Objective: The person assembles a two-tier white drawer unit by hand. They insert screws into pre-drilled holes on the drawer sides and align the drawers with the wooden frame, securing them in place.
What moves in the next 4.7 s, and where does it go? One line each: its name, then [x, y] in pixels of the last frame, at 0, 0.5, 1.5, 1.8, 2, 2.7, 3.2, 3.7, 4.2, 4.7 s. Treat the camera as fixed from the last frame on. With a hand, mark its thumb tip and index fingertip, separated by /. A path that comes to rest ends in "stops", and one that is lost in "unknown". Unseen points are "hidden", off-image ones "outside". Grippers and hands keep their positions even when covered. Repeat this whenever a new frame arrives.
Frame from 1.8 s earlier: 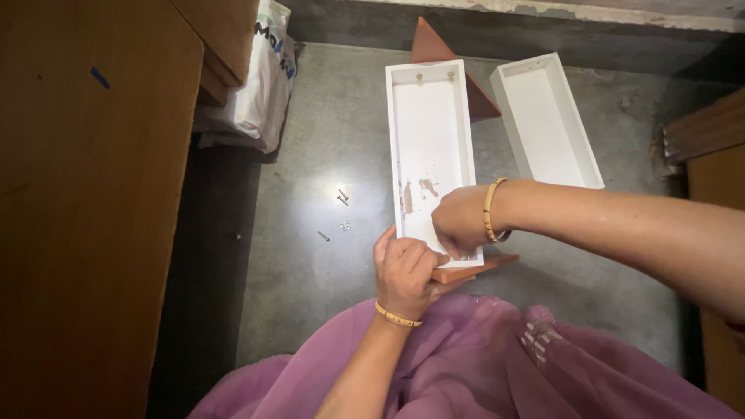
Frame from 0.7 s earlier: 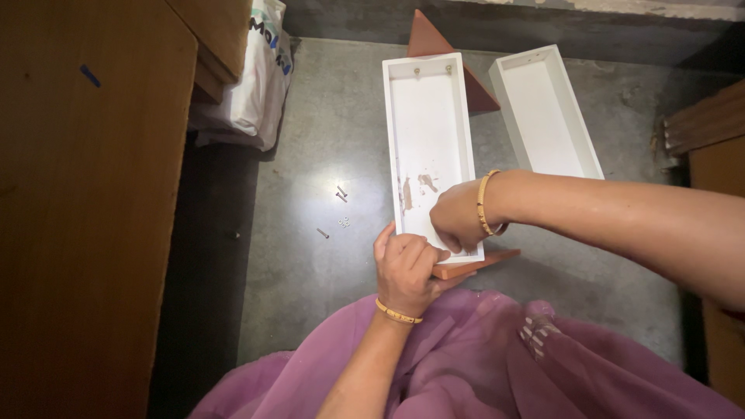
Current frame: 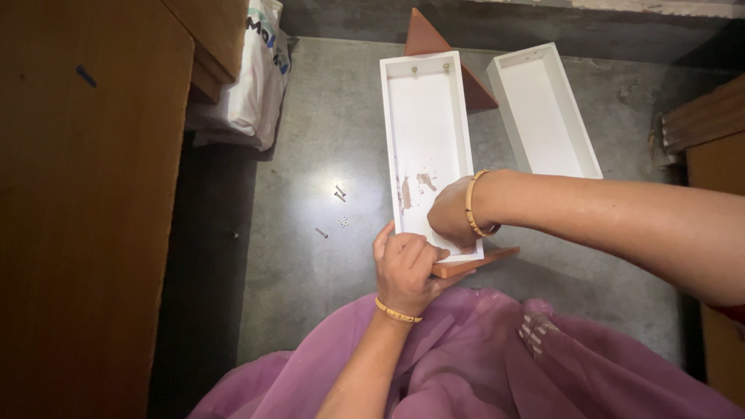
right hand: [473, 246]/[474, 234] [473, 243]/[473, 240] [471, 247]/[456, 246] [470, 250]/[449, 242] [472, 252]/[453, 244] [473, 252]/[453, 243] [469, 251]/[456, 246] [474, 253]/[457, 244] [470, 251]/[459, 249] [473, 244]/[462, 242]

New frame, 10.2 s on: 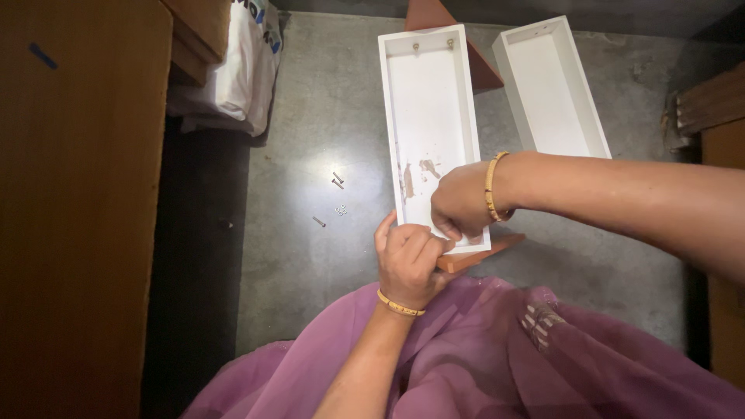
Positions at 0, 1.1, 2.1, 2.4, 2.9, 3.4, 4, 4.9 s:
right hand: [477, 233]/[461, 235] [478, 237]/[467, 231] [479, 236]/[474, 236] [476, 231]/[470, 239] [460, 237]/[454, 237] [472, 240]/[453, 236] [468, 237]/[452, 236] [476, 237]/[449, 236]

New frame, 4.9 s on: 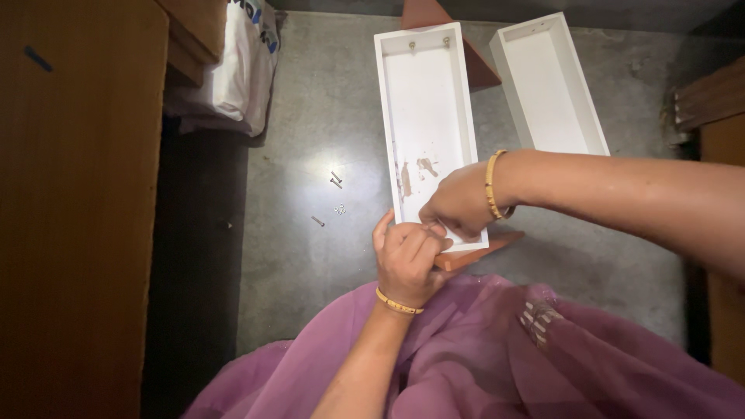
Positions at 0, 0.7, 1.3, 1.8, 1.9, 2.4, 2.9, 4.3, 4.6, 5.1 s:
white drawer with brown triangular end panels: [431, 137] [430, 140] [436, 140] [458, 141] [458, 141] [458, 141] [458, 141] [443, 153] [439, 145] [442, 146]
left hand: [464, 253]/[444, 245] [467, 253]/[443, 247] [470, 255]/[448, 243] [338, 214]/[337, 207] [343, 217]/[341, 207] [340, 216]/[343, 215] [362, 180]/[358, 180] [444, 304]/[444, 259] [445, 275]/[440, 257] [450, 271]/[440, 256]
right hand: [476, 233]/[449, 233] [471, 231]/[450, 232] [453, 227]/[446, 225] [419, 187]/[416, 181] [416, 180]/[411, 176] [423, 180]/[418, 176] [421, 181]/[420, 174] [443, 237]/[449, 234] [442, 235]/[446, 236] [448, 237]/[451, 246]

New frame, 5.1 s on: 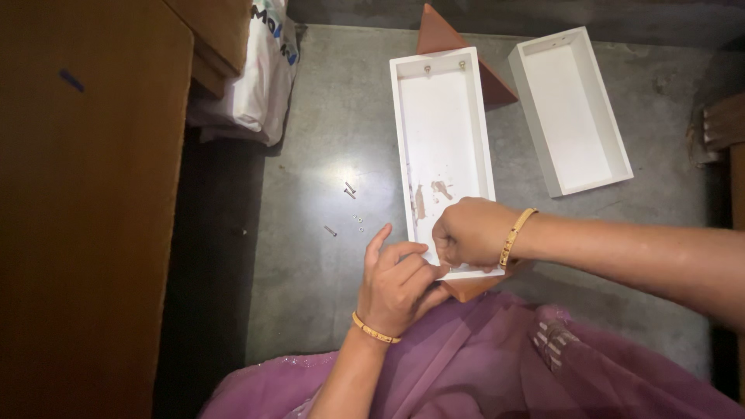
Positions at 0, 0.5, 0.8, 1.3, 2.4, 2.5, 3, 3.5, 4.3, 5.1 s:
right hand: [450, 253]/[453, 262] [451, 255]/[454, 264] [453, 257]/[455, 266] [455, 259]/[457, 267] [461, 256]/[462, 264] [459, 256]/[463, 265] [446, 255]/[475, 260] [458, 248]/[447, 246] [460, 251]/[448, 251] [459, 252]/[439, 250]

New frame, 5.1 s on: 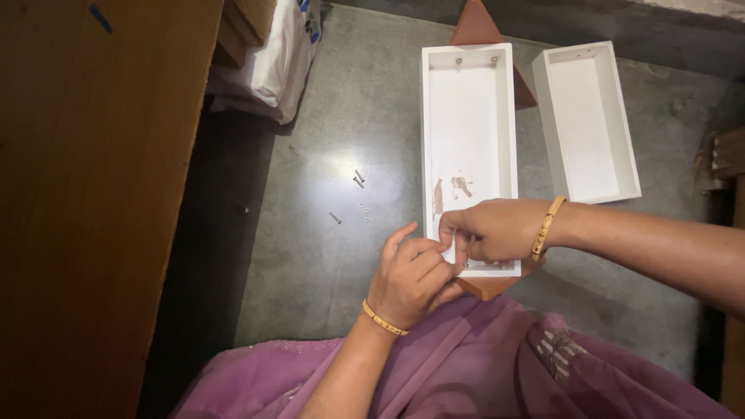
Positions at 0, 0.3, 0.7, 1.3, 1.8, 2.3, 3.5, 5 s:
white drawer with brown triangular end panels: [470, 159] [469, 159] [471, 158] [470, 158] [470, 158] [469, 158] [505, 173] [505, 173]
small metal nut: [463, 267] [465, 265] [465, 265] [465, 266] hidden hidden [505, 281] [505, 281]
left hand: [465, 282]/[451, 271] [463, 282]/[450, 271] [466, 282]/[451, 270] [463, 284]/[453, 270] [465, 283]/[448, 271] [463, 280]/[450, 269] [349, 223]/[343, 220] [354, 216]/[348, 213]
right hand: [473, 251]/[452, 247] [472, 250]/[457, 245] [472, 254]/[453, 245] [467, 256]/[449, 246] [472, 258]/[456, 254] [465, 265]/[460, 249] [526, 214]/[522, 209] [540, 221]/[538, 219]

